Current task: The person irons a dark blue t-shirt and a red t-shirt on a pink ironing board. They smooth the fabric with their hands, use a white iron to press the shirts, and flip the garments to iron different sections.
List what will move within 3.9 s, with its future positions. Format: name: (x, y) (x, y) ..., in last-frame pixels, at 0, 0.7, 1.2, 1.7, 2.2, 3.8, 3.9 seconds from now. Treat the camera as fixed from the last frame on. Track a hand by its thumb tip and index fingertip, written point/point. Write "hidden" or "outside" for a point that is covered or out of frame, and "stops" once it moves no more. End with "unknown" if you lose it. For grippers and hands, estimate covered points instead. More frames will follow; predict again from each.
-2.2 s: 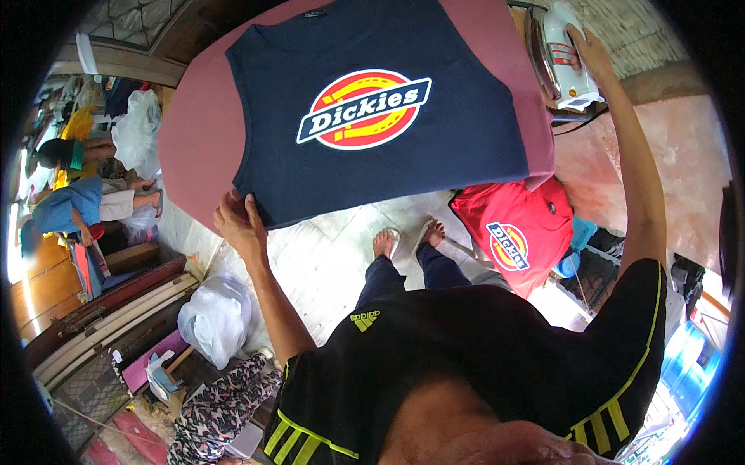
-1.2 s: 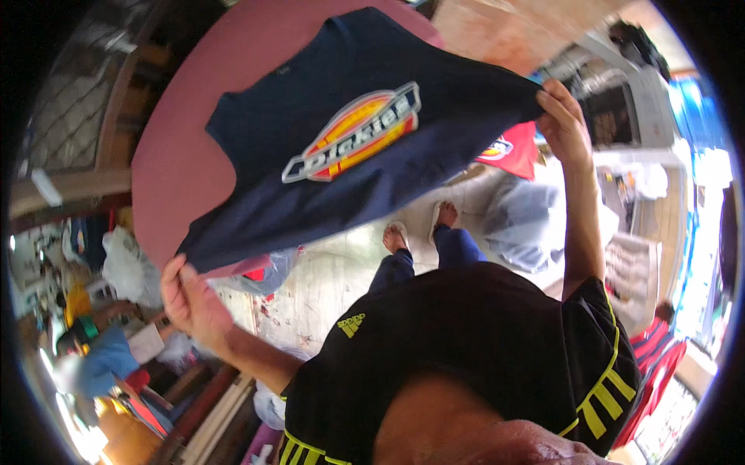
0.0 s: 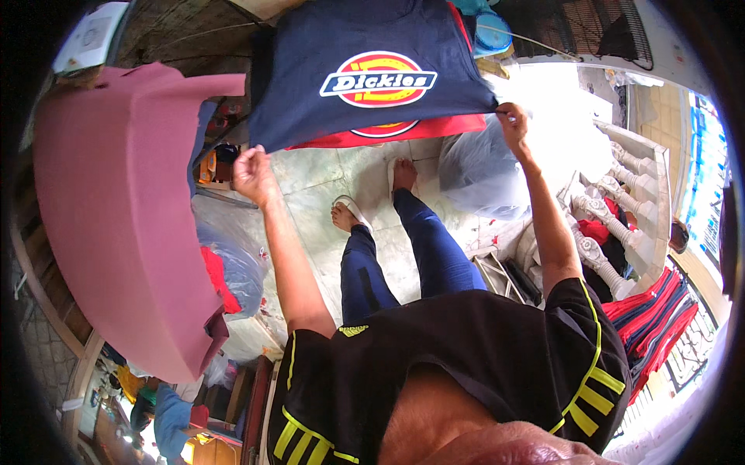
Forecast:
dark blue Dickies t-shirt: (372, 70) (357, 74) stops
red Dickies t-shirt: (218, 279) (218, 279) (218, 279) (218, 279) (218, 279) (189, 316) (191, 320)
left hand: (259, 145)/(253, 147) (304, 165)/(283, 160) (320, 252)/(313, 251) (265, 290)/(265, 290) (237, 293)/(238, 298) (202, 325)/(199, 322) (203, 330)/(201, 326)
right hand: (499, 111)/(499, 106) (465, 118)/(461, 95) (263, 188)/(241, 187) (115, 277)/(100, 270) (119, 299)/(98, 274) (113, 286)/(92, 269) (116, 294)/(95, 281)

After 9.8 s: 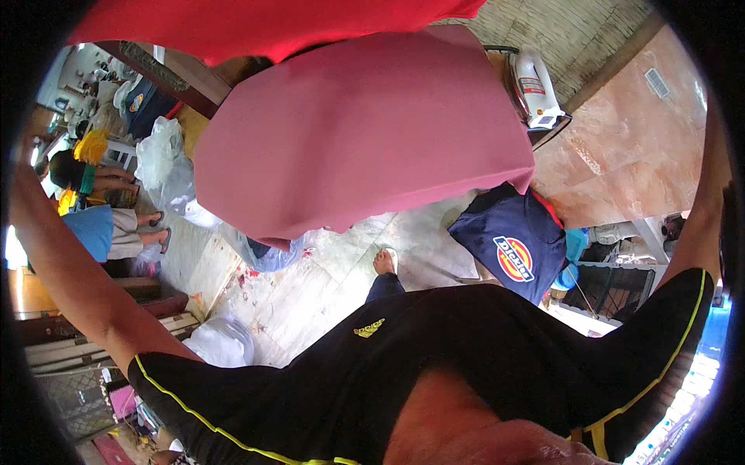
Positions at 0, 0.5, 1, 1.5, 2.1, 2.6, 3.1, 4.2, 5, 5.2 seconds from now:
red Dickies t-shirt: hidden hidden (111, 213) (316, 120) (344, 123) (398, 117) (392, 118) (356, 124) (342, 122) (338, 124)

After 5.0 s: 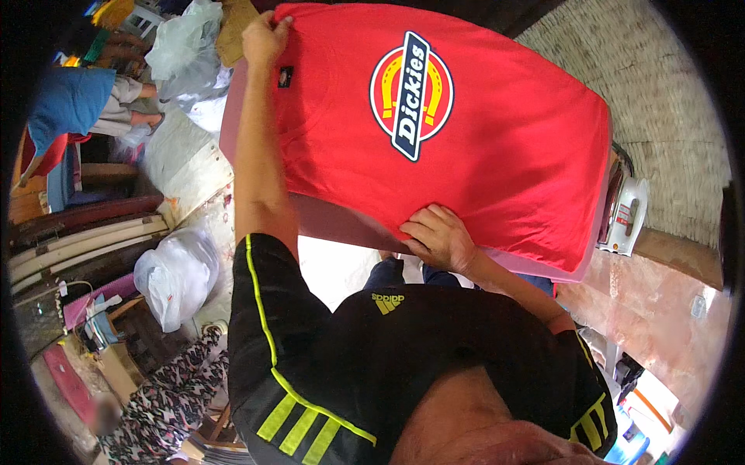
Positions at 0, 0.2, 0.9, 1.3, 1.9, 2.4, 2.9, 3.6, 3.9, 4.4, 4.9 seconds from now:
red Dickies t-shirt: (454, 134) (445, 135) (463, 147) (493, 139) (533, 159) (503, 157) (504, 168) (482, 148) (468, 148) (447, 143) (447, 143)
left hand: (292, 18)/(279, 18) (303, 24)/(273, 11) (427, 222)/(441, 182) (542, 179)/(555, 173) (576, 125)/(584, 134) (588, 114)/(593, 117) (595, 118)/(600, 120) (559, 248)/(575, 214) (553, 267)/(562, 245) (450, 78)/(420, 38) (338, 29)/(295, 16)
right hand: (409, 240)/(406, 229) (406, 243)/(402, 235) (570, 250)/(580, 255) (574, 244)/(578, 248) (555, 254)/(560, 244) (549, 275)/(560, 259) (564, 271)/(569, 262) (571, 258)/(577, 254) (560, 185)/(564, 168) (535, 101)/(555, 84) (444, 78)/(443, 44)

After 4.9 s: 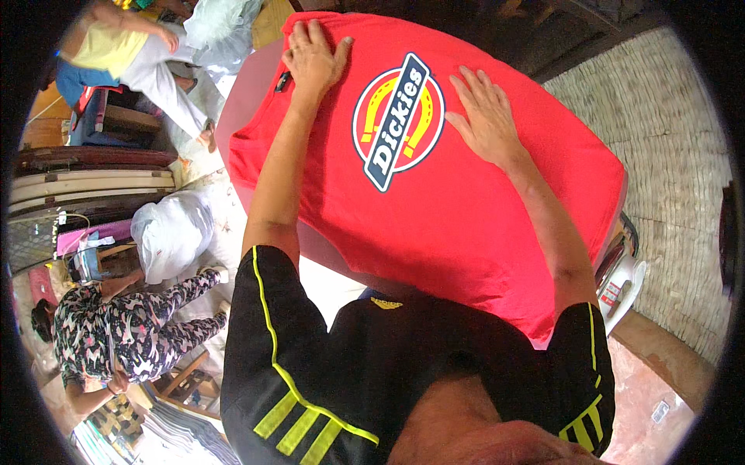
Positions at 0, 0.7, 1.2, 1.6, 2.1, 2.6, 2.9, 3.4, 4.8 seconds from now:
red Dickies t-shirt: (442, 174) (430, 168) (427, 170) (431, 166) (446, 211) (439, 192) (442, 173) stops
white clothes iron: (620, 291) (620, 291) (620, 291) (620, 291) (620, 291) (620, 291) (620, 291) (620, 291) (598, 288)
left hand: (355, 39)/(318, 18) (279, 39)/(264, 25) (243, 148)/(243, 144) (242, 145)/(237, 153) (301, 171)/(267, 150) (351, 253)/(363, 251) (396, 229)/(388, 204) (482, 257)/(501, 217) (503, 349)/(536, 326)
right hand: (450, 110)/(458, 74) (402, 56)/(402, 30) (319, 159)/(306, 143) (277, 186)/(258, 157) (359, 196)/(339, 172) (397, 244)/(402, 206) (463, 242)/(476, 209) (496, 271)/(532, 250) (615, 286)/(623, 283)

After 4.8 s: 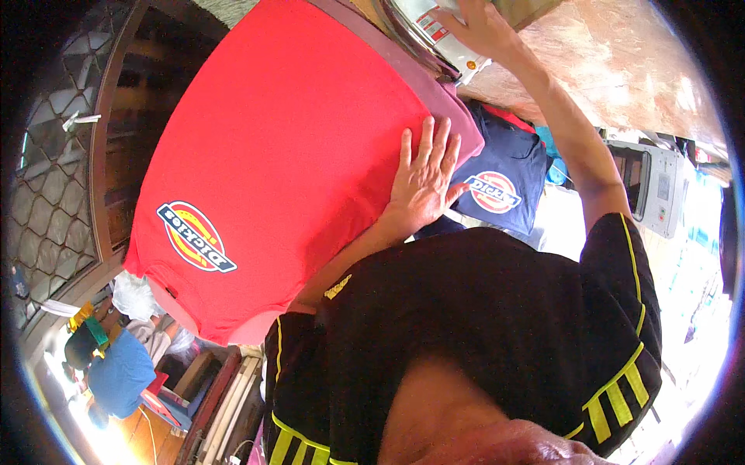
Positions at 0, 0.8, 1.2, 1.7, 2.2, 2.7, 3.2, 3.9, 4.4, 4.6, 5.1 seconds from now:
white clothes iron: (440, 33) (330, 130) (261, 168) (210, 148) (285, 161) (298, 61) (371, 201) (345, 141) (303, 0) (327, 29) (404, 121)
left hand: (465, 187)/(456, 136) (406, 229)/(403, 201) (293, 248)/(252, 247) unknown
right hand: (438, 9)/outside (319, 118)/(331, 93) (234, 163)/(246, 134) (171, 150)/(184, 123) (281, 141)/(288, 115) (231, 45)/(242, 26) (367, 194)/(360, 163) (348, 137)/(344, 109) outside outside (392, 118)/(391, 89)

